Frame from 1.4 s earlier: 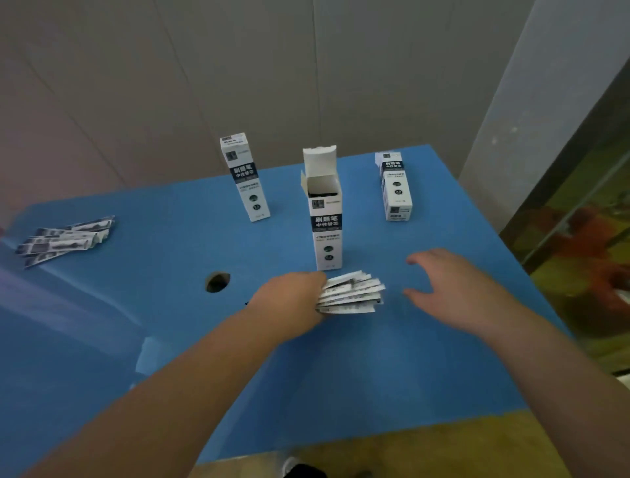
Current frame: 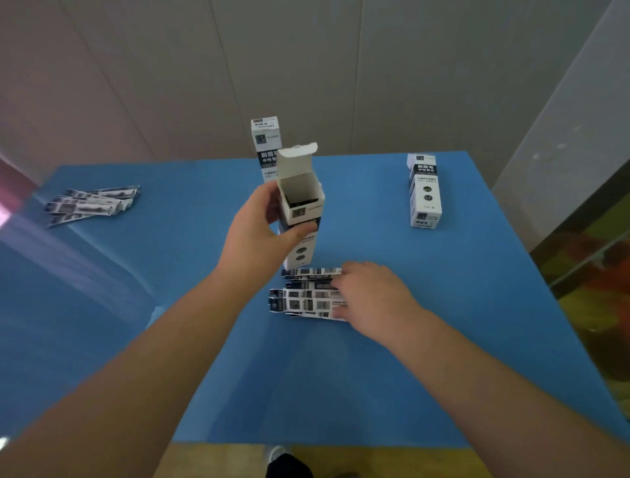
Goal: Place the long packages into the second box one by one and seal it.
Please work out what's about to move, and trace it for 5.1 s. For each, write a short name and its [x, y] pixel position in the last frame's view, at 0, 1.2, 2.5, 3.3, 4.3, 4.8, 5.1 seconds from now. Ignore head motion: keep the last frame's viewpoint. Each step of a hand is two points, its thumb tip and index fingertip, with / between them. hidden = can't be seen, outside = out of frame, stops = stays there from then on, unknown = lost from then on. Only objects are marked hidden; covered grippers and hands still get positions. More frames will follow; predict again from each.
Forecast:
open white and black carton: [300, 219] [264, 272] [261, 261] [263, 256] [264, 252] [272, 257] [270, 261]
stack of long refill packages: [323, 296] [334, 280] [341, 286] stops
small bunch of long refill packages: hidden hidden [370, 234] [369, 250] [402, 162] [307, 153] [298, 174]
left hand: [309, 229]/[297, 190] [275, 289]/[256, 248] [273, 280]/[258, 244] [274, 276]/[259, 237] [278, 274]/[267, 234] [286, 277]/[272, 239] [286, 276]/[269, 238]
right hand: [330, 307]/[337, 289] [347, 283]/[357, 285] [356, 243]/[351, 245] [352, 262]/[361, 261] [375, 182]/[369, 183] [273, 196]/[281, 198] [263, 212]/[269, 208]

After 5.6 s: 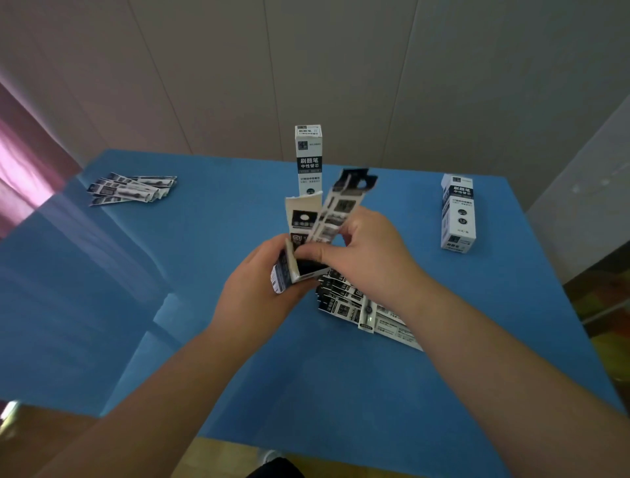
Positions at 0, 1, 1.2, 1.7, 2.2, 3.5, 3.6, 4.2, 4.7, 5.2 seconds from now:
open white and black carton: [298, 260] [302, 260] [299, 259] [304, 262] [304, 260] [301, 264] [300, 264] [310, 267] stops
small bunch of long refill packages: [330, 219] [314, 251] [311, 249] hidden hidden hidden hidden hidden hidden hidden
small bunch of long refill packages: hidden hidden hidden hidden [371, 287] [385, 289] [388, 276] [456, 153] [329, 242] [318, 250]
left hand: [316, 280]/[305, 251] [314, 282]/[304, 242] [308, 280]/[303, 246] [308, 279]/[293, 225] [307, 275]/[289, 238] [302, 283]/[281, 241] [302, 281]/[284, 242] [309, 289]/[295, 249] [311, 287]/[295, 247] [313, 284]/[293, 246]
right hand: [292, 247]/[296, 235] [325, 240]/[326, 235] [328, 247]/[322, 250] [373, 270]/[368, 261] [357, 295]/[385, 302] [383, 298]/[387, 296] [376, 287]/[380, 290] [385, 189]/[383, 178] [317, 245]/[318, 217] [330, 224]/[324, 223]

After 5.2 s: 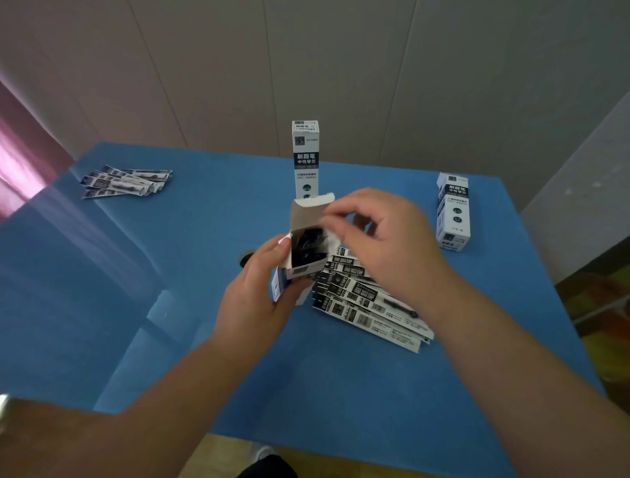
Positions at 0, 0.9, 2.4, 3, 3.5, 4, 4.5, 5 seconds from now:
open white and black carton: [301, 260] [299, 265] [300, 264] [294, 272] [297, 276] [298, 274] [297, 277] [300, 267]
small bunch of long refill packages: hidden hidden [402, 270] [391, 196] [339, 225] [320, 249] [313, 257] hidden
left hand: [307, 278]/[287, 240] [298, 284]/[282, 243] [302, 280]/[282, 241] [306, 284]/[286, 242] [311, 286]/[289, 246] [311, 287]/[292, 249] [311, 289]/[291, 254] [305, 286]/[288, 245]
right hand: [325, 217]/[319, 217] [360, 304]/[364, 288] [393, 258]/[415, 256] [369, 183]/[397, 195] [323, 209]/[349, 224] [298, 243]/[313, 254] [304, 256]/[331, 278] [372, 300]/[381, 277]

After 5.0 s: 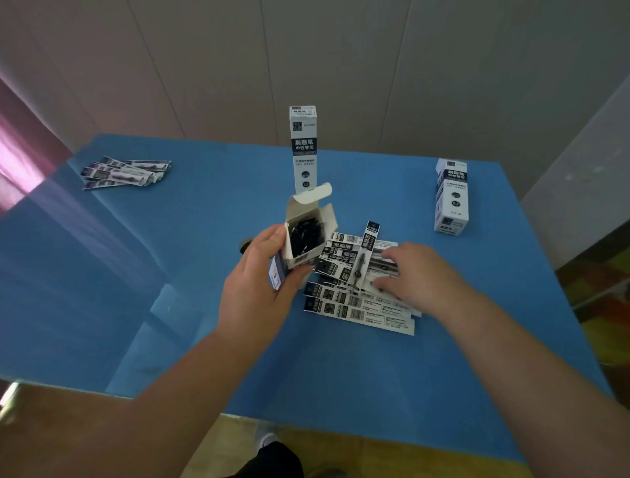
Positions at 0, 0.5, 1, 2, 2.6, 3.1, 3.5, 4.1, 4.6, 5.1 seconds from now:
small bunch of long refill packages: hidden hidden [363, 252] [366, 283] [386, 276] [411, 214] [401, 158] [337, 196] [319, 220] [301, 210]
right hand: [371, 283]/[380, 261] [373, 278]/[389, 284] [366, 253]/[374, 265] [374, 295]/[383, 301] [385, 280]/[389, 287] [383, 230]/[388, 238] [339, 183]/[338, 178] [306, 227]/[305, 213] [304, 223]/[296, 222] [292, 209]/[288, 210]

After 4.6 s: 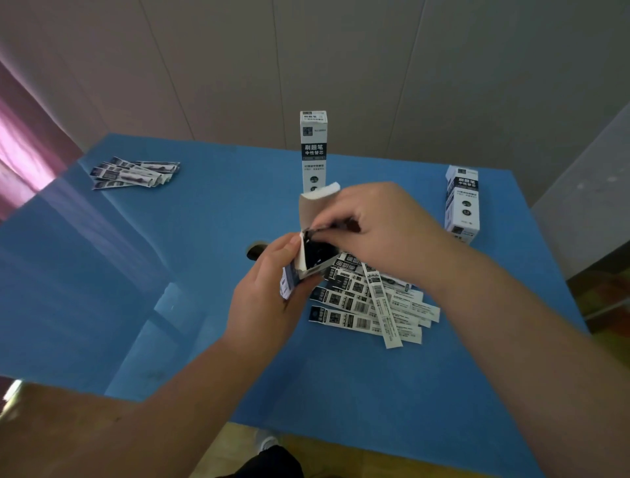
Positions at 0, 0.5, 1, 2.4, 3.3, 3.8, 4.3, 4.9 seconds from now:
open white and black carton: [308, 260] [301, 253] [305, 253] [299, 227] [297, 230] [296, 236] [300, 239] [287, 234]
small bunch of long refill packages: [330, 229] [311, 218] hidden hidden hidden hidden hidden hidden
small bunch of long refill packages: hidden hidden hidden [363, 274] [375, 200] [359, 113] [345, 142] [307, 186]
left hand: [312, 276]/[295, 233] [305, 270]/[287, 232] [309, 273]/[291, 236] [302, 250]/[287, 206] [300, 252]/[290, 210] [298, 256]/[290, 215] [299, 258]/[289, 216] [292, 252]/[281, 211]
right hand: [315, 232]/[306, 231] [302, 217]/[298, 218] [342, 202]/[336, 193] [365, 273]/[380, 287] [342, 221]/[348, 214] [302, 172]/[306, 169] [285, 191]/[287, 180] [279, 210]/[283, 201]

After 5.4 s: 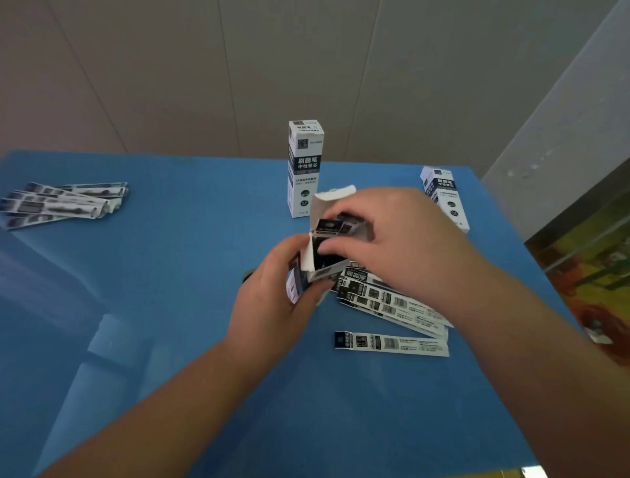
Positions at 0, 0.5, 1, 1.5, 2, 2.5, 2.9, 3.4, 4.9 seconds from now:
small bunch of long refill packages: hidden hidden [379, 296] [385, 293] [437, 231] [417, 177] [397, 160] [354, 220] [328, 226]
right hand: [319, 236]/[327, 229] [373, 196]/[368, 193] [375, 310]/[379, 295] [380, 304]/[395, 297] [413, 231]/[412, 218] [378, 183]/[382, 172] [349, 189]/[354, 161] [320, 249]/[346, 231] [381, 215]/[379, 212]

